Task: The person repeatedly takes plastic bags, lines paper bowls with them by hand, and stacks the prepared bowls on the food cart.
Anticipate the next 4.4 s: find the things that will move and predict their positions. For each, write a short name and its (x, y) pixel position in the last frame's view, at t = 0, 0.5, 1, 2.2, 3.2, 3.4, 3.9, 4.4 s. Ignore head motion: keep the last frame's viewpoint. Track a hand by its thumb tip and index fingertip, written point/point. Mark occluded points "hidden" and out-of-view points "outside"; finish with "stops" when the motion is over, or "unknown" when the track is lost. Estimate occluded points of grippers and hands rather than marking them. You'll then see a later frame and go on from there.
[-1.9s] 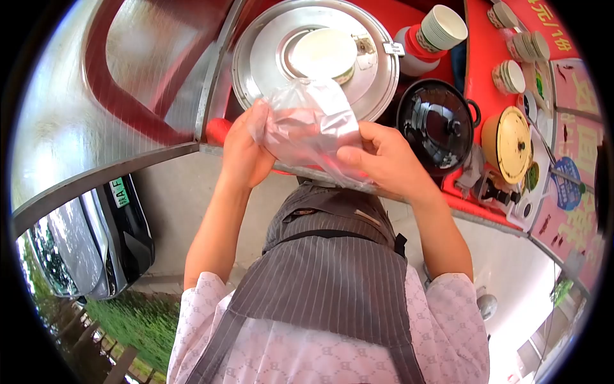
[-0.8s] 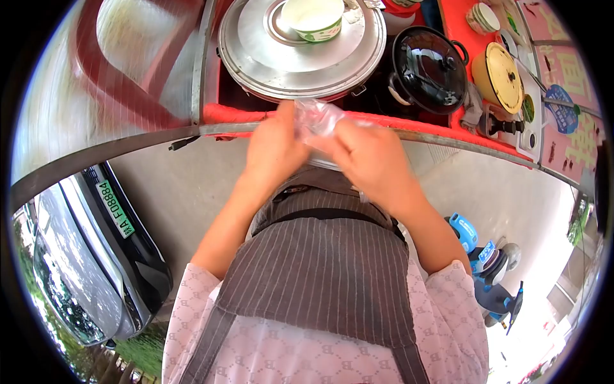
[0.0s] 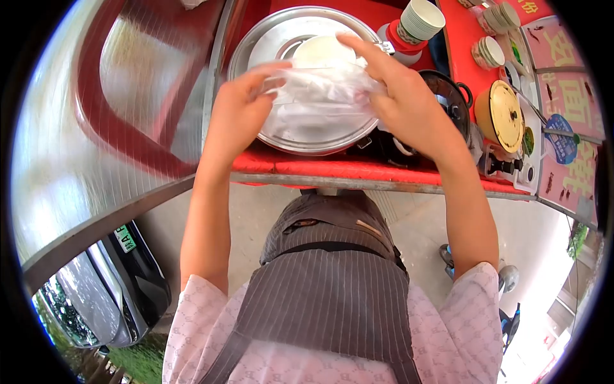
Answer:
white paper bowl with green print: (323, 55) (323, 55) (324, 64) (284, 100) (388, 139) (392, 114) (511, 53) (493, 48)
clear plastic bag: (319, 99) (314, 58) (322, 66) (296, 106) (391, 138) (396, 113) (509, 53) (491, 50)
left hand: (264, 101)/(289, 68) (293, 50)/(302, 36) (299, 78)/(311, 55) (234, 105)/(284, 87) (371, 136)/(361, 120) (375, 106)/(375, 95) (444, 96)/(410, 68) (340, 50)/(337, 46)
right hand: (376, 87)/(342, 53) (333, 40)/(324, 34) (343, 61)/(340, 33) (352, 137)/(347, 104) (383, 157)/(376, 138) (449, 129)/(446, 114) (517, 65)/(524, 54) (505, 55)/(504, 42)

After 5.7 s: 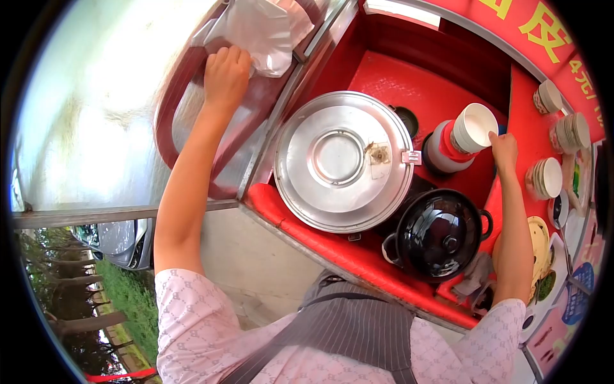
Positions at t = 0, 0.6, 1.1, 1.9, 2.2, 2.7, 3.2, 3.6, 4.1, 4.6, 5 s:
white paper bowl with green print: (477, 127) (415, 142) (331, 166) (331, 166) (331, 166) (331, 166) (331, 166) (337, 161) (320, 199) (303, 223) (280, 229)
clear plastic bag: (251, 38) (323, 202) (296, 239) (296, 249) (285, 256) (282, 229) (326, 160) (338, 160) (319, 200) (302, 225) (281, 232)
left hand: (247, 62)/(245, 63) (321, 226)/(315, 226) (272, 221)/(290, 227) (282, 237)/(291, 237) (287, 253)/(290, 238) (261, 213)/(282, 207) (302, 152)/(313, 135) (321, 166)/(339, 139) (290, 195)/(294, 188) (269, 248)/(280, 206) (243, 205)/(284, 209)
right hand: (491, 132)/(496, 145) (438, 147)/(440, 163) (317, 254)/(319, 250) (307, 262)/(314, 269) (273, 268)/(290, 278) (308, 270)/(282, 245) (339, 149)/(346, 137) (353, 165)/(363, 132) (318, 210)/(326, 191) (312, 229)/(333, 214) (305, 250)/(317, 227)

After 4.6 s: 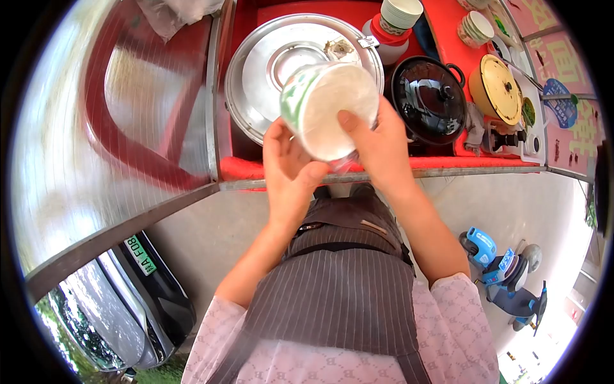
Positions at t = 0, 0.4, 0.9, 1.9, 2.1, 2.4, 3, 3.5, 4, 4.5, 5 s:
white paper bowl with green print: (329, 109) (302, 142) (318, 151) (374, 109) (396, 75) (447, 45) (480, 20) stops
clear plastic bag: (329, 113) (307, 142) (315, 148) (377, 106) (401, 71) (447, 45) (477, 25) hidden hidden hidden hidden
white paper bowl with green print: (403, 8) (403, 8) (403, 8) (403, 8) (403, 8) (403, 8) (403, 8) (403, 8) (403, 8) (398, 8) outside
clear plastic bag: hidden hidden hidden hidden hidden hidden hidden outside outside outside (371, 107)
left hand: (316, 153)/(286, 113) (239, 137)/(296, 109) (278, 148)/(297, 134) (354, 107)/(350, 90) (385, 65)/(372, 60) (472, 61)/(412, 32) (368, 45)/(348, 30) outside (205, 22)/(178, 0) (225, 19)/(218, 23) (391, 149)/(384, 151)
right hand: (343, 110)/(348, 92) (347, 145)/(343, 111) (375, 167)/(371, 149) (433, 96)/(420, 84) (448, 89)/(442, 76) (470, 54)/(465, 36) (493, 26)/(488, 13) (482, 2)/outside outside/(433, 16) (413, 8)/(421, 17) outside/(413, 7)

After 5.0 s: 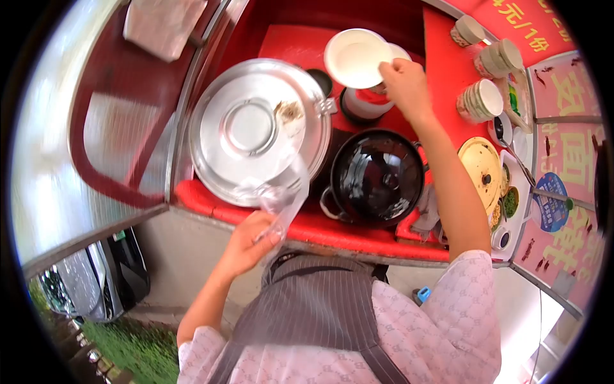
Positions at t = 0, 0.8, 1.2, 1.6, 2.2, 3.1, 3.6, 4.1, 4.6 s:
white paper bowl with green print: (358, 59) (248, 133) (248, 133) (248, 133) (248, 133) (253, 131) (270, 136) (241, 172) (210, 210)
clear plastic bag: (280, 192) (223, 199) (234, 221) (230, 235) (231, 234) (250, 126) (265, 137) (238, 172) (213, 211)
left hand: (280, 238)/(279, 234) (171, 219)/(213, 199) (210, 207)/(214, 206) (216, 217)/(219, 220) (206, 236)/(227, 237) (224, 145)/(233, 107) (233, 153)/(236, 130) (203, 187)/(209, 166) (165, 194)/(208, 182)
right hand: (381, 68)/(384, 77) (249, 210)/(260, 215) (261, 221)/(265, 221) (245, 225)/(263, 238) (274, 221)/(275, 207) (269, 129)/(267, 95) (271, 147)/(282, 128) (242, 181)/(264, 154) (236, 211)/(241, 188)

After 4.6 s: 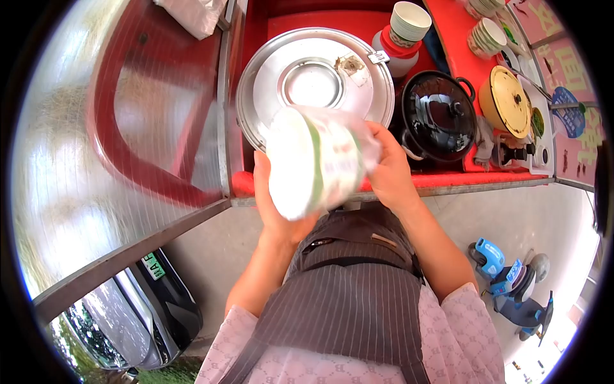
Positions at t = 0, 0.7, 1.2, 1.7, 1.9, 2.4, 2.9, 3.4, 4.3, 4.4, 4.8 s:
white paper bowl with green print: (315, 161) (362, 174) (405, 149) (433, 87) (455, 72) (500, 33) (493, 31) stops
clear plastic bag: (321, 159) (361, 170) (407, 145) (438, 80) (455, 66) (497, 36) (490, 34) hidden hidden hidden hidden
left hand: (252, 151)/(307, 127) (356, 193)/(334, 170) (411, 175)/(371, 131) (433, 82)/(406, 70) (485, 85)/(424, 56) (465, 95)/(419, 65) (446, 112)/(423, 90) (402, 94)/(401, 79) (183, 13)/(182, 4) (188, 9)/(184, 7) (224, 9)/(219, 8)
right hand: (348, 153)/(347, 127) (348, 197)/(338, 182) (399, 147)/(393, 142) (467, 99)/(464, 83) (477, 79)/(472, 56) (512, 41)/(509, 27) (507, 38)/(502, 22) (501, 36)/(494, 23) (424, 14)/(438, 23) (424, 16)/(438, 26) (428, 17)/(432, 23)

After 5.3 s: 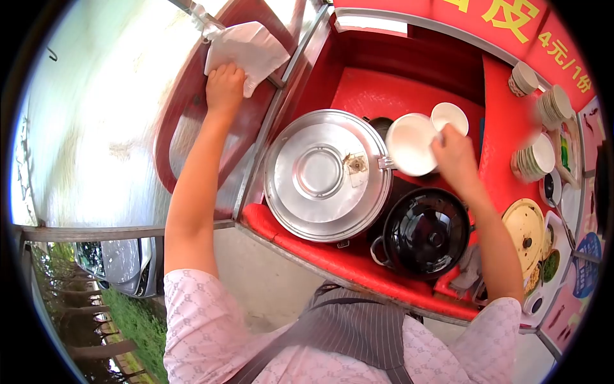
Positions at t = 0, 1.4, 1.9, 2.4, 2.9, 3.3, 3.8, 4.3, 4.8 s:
white paper bowl with green print: (413, 144) (329, 204) (329, 204) (329, 204) (329, 204) (329, 204) (329, 204) (350, 190) (336, 205)
clear plastic bag: (242, 56) (283, 269) (280, 256) (275, 259) (278, 257) (285, 250) (315, 199) (344, 192) (326, 208)
left hand: (243, 76)/(239, 78) (256, 256)/(264, 257) (251, 249)/(256, 254) (251, 239)/(257, 245) (268, 241)/(271, 224) (261, 237)/(283, 232) (293, 196)/(307, 173) (318, 195)/(335, 172) (300, 210)/(307, 194)
right hand: (437, 139)/(444, 140) (305, 256)/(303, 261) (310, 260)/(306, 257) (292, 268)/(291, 268) (269, 282)/(285, 291) (309, 272)/(300, 249) (336, 191)/(344, 179) (351, 201)/(365, 178) (327, 226)/(331, 212)

